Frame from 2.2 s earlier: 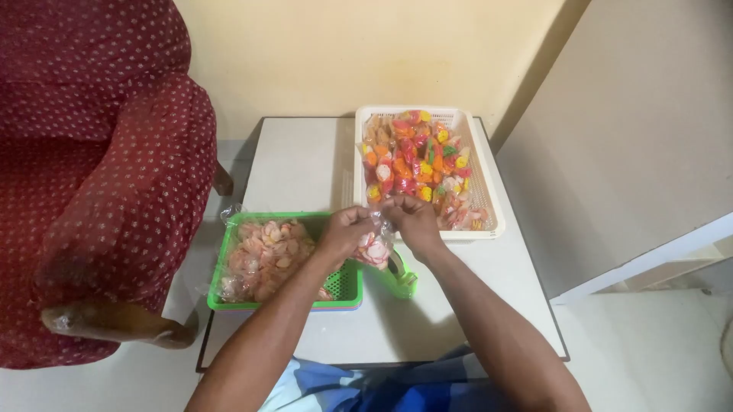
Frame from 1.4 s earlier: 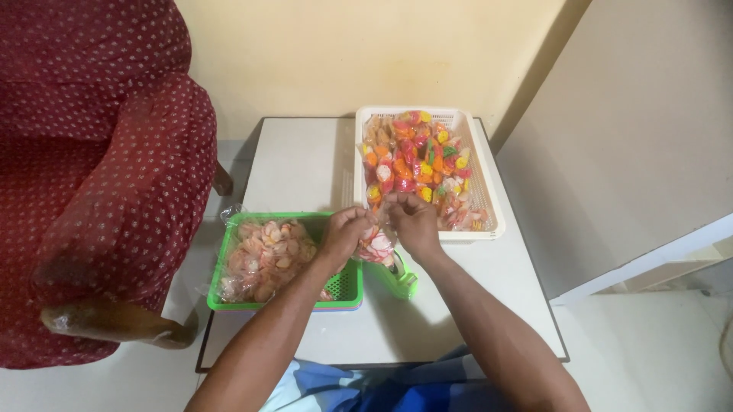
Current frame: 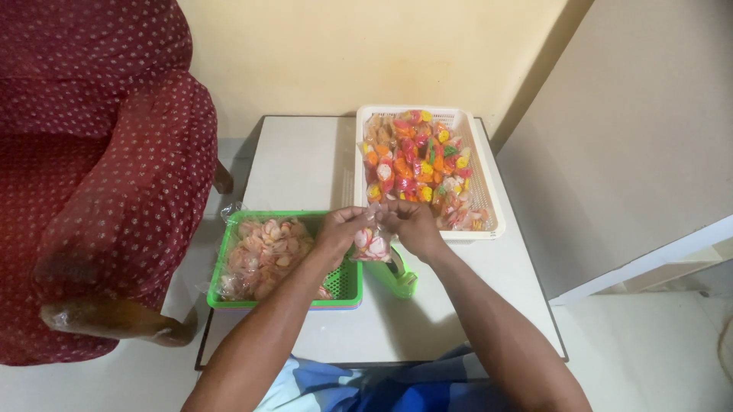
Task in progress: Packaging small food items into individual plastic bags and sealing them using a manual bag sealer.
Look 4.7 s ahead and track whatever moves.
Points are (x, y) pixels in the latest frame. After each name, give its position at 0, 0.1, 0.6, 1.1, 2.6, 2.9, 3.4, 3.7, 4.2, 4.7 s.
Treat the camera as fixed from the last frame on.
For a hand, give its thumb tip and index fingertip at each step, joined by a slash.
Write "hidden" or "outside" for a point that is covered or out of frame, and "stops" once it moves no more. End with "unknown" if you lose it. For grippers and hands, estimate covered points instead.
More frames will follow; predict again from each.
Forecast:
small clear bag of pink-and-white chips: (370, 240) (370, 241) (374, 242) (374, 242) (372, 234) (373, 225) (378, 229) (372, 218) (372, 225) (367, 219)
right hand: (382, 219)/(376, 209) (384, 217)/(377, 208) (388, 215)/(381, 213) (382, 222)/(378, 216) (381, 222)/(377, 221) (399, 211)/(396, 200) (384, 215)/(384, 221) (383, 211)/(381, 215) (383, 211)/(379, 219) (384, 214)/(381, 221)

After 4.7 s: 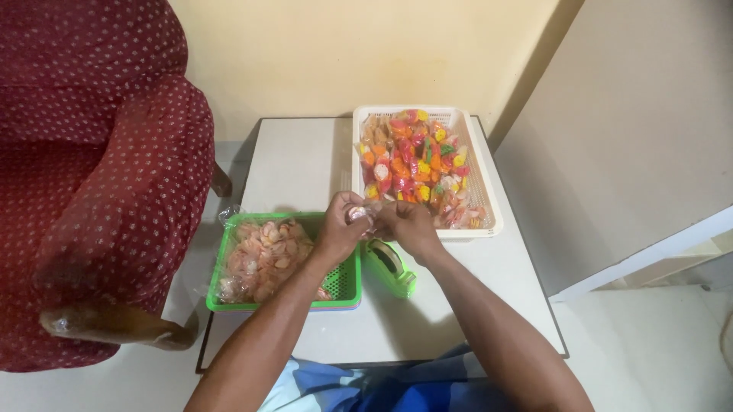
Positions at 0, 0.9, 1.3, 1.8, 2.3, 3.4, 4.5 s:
small clear bag of pink-and-white chips: (363, 216) (367, 213) (370, 209) (371, 210) (377, 214) (393, 234) (392, 231)
left hand: (372, 218)/(362, 201) (376, 211)/(373, 200) (368, 210)/(364, 189) (369, 214)/(367, 197) (370, 216)/(370, 202) (388, 236)/(390, 224) (388, 236)/(389, 222)
right hand: (380, 211)/(378, 218) (378, 211)/(375, 221) (381, 209)/(388, 208) (382, 211)/(382, 210) (391, 214)/(391, 212) (404, 266)/(403, 263) (411, 270)/(410, 269)

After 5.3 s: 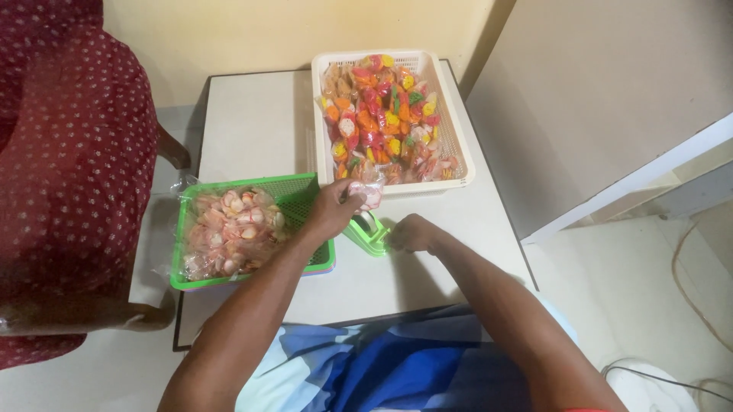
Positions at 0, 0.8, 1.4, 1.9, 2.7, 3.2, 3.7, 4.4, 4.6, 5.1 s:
small clear bag of pink-and-white chips: (366, 195) (364, 191) (367, 185) (368, 185) (369, 186) (365, 183) (365, 184) (369, 175) (377, 167) (401, 161)
left hand: (360, 199)/(361, 186) (356, 196)/(358, 182) (359, 195)/(360, 177) (360, 193)/(361, 175) (364, 195)/(364, 178) (359, 190)/(359, 172) (358, 191)/(358, 172) (363, 184)/(360, 164) (375, 179)/(371, 156) (404, 172)/(401, 153)
right hand: (394, 236)/(394, 238) (395, 245)/(392, 247) (380, 195)/(377, 198) (373, 192)/(372, 194) (373, 192)/(380, 197) (373, 185)/(376, 179) (373, 195)/(376, 188) (378, 187)/(376, 177) (390, 169)/(383, 157) (414, 160)/(410, 148)

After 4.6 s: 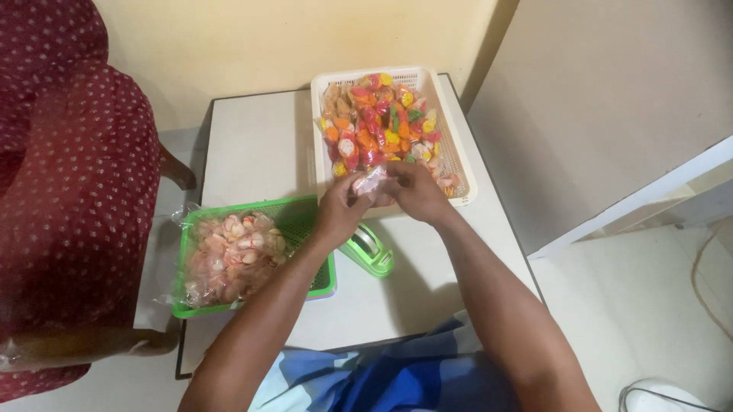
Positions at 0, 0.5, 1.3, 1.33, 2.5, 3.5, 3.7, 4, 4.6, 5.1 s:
small clear bag of pink-and-white chips: (370, 184) (396, 177) (405, 189) (404, 189) hidden hidden hidden hidden hidden hidden
small clear bag of pale round chips: hidden hidden hidden hidden (268, 282) (269, 273) (278, 278) (293, 268) (311, 253) (325, 240)
left hand: (368, 196)/(364, 174) (399, 188)/(396, 169) (409, 199)/(405, 190) (408, 200)/(404, 192) (266, 251)/(270, 252) (250, 279)/(252, 269) (258, 272)/(258, 267) (271, 245)/(275, 248) (305, 235)/(304, 233) (295, 219)/(308, 211)
right hand: (382, 187)/(376, 174) (409, 175)/(404, 163) (410, 179)/(406, 175) (411, 179)/(406, 174) (311, 255)/(309, 246) (286, 276)/(282, 274) (296, 269)/(293, 264) (313, 264)/(311, 255) (329, 266)/(318, 245) (335, 232)/(335, 232)

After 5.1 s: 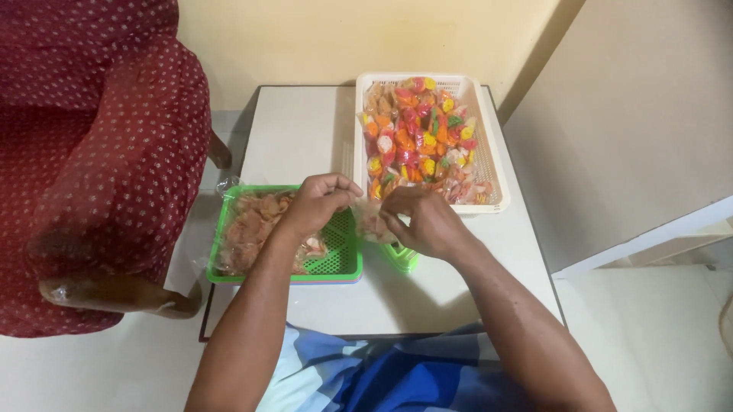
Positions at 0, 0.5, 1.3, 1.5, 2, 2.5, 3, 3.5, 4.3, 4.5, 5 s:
small clear bag of pale round chips: (373, 223) (388, 226) (387, 207) (386, 206) (379, 209) (375, 209) (370, 209) (373, 215) (381, 213) (381, 216) (387, 224)
left hand: (348, 199)/(360, 194) (388, 221)/(392, 208) (375, 178)/(383, 183) (369, 171)/(379, 178) (377, 179)/(378, 179) (368, 173)/(370, 175) (362, 168)/(371, 170) (369, 174)/(376, 177) (386, 186)/(384, 186) (384, 191)/(383, 192) (392, 207)/(394, 201)
right hand: (385, 216)/(384, 217) (402, 203)/(404, 203) (402, 188)/(399, 197) (406, 183)/(402, 201) (386, 203)/(388, 192) (381, 204)/(381, 195) (381, 210)/(377, 199) (385, 207)/(384, 188) (388, 192)/(387, 193) (391, 197)/(391, 193) (399, 194)/(394, 186)

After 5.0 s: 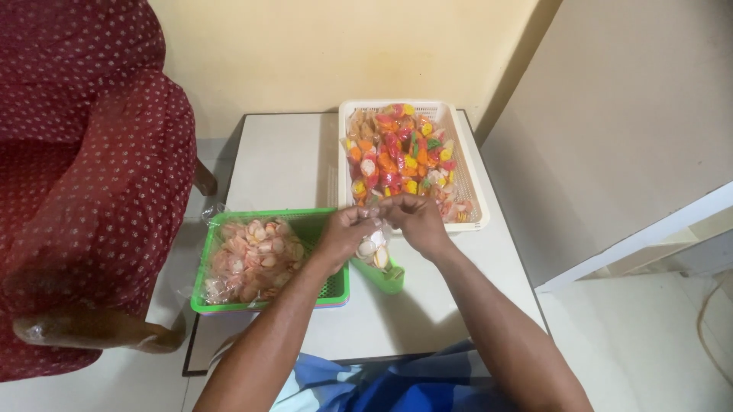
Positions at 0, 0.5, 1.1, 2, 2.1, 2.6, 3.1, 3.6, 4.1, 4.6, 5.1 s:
left hand: (378, 225)/(379, 218) (385, 229)/(382, 218) (378, 227)/(381, 211) (383, 226)/(381, 222) (384, 228)/(383, 223) (375, 222)/(375, 218) (374, 220)/(373, 214) (373, 222)/(373, 214) (367, 223)/(374, 217) (375, 220)/(363, 211) (373, 223)/(375, 216)
right hand: (383, 211)/(379, 205) (396, 203)/(392, 196) (401, 203)/(394, 197) (394, 206)/(391, 196) (393, 207)/(390, 192) (390, 200)/(385, 201) (380, 215)/(378, 219) (380, 217)/(376, 213) (381, 219)/(375, 218) (380, 230)/(381, 218) (381, 224)/(380, 218)

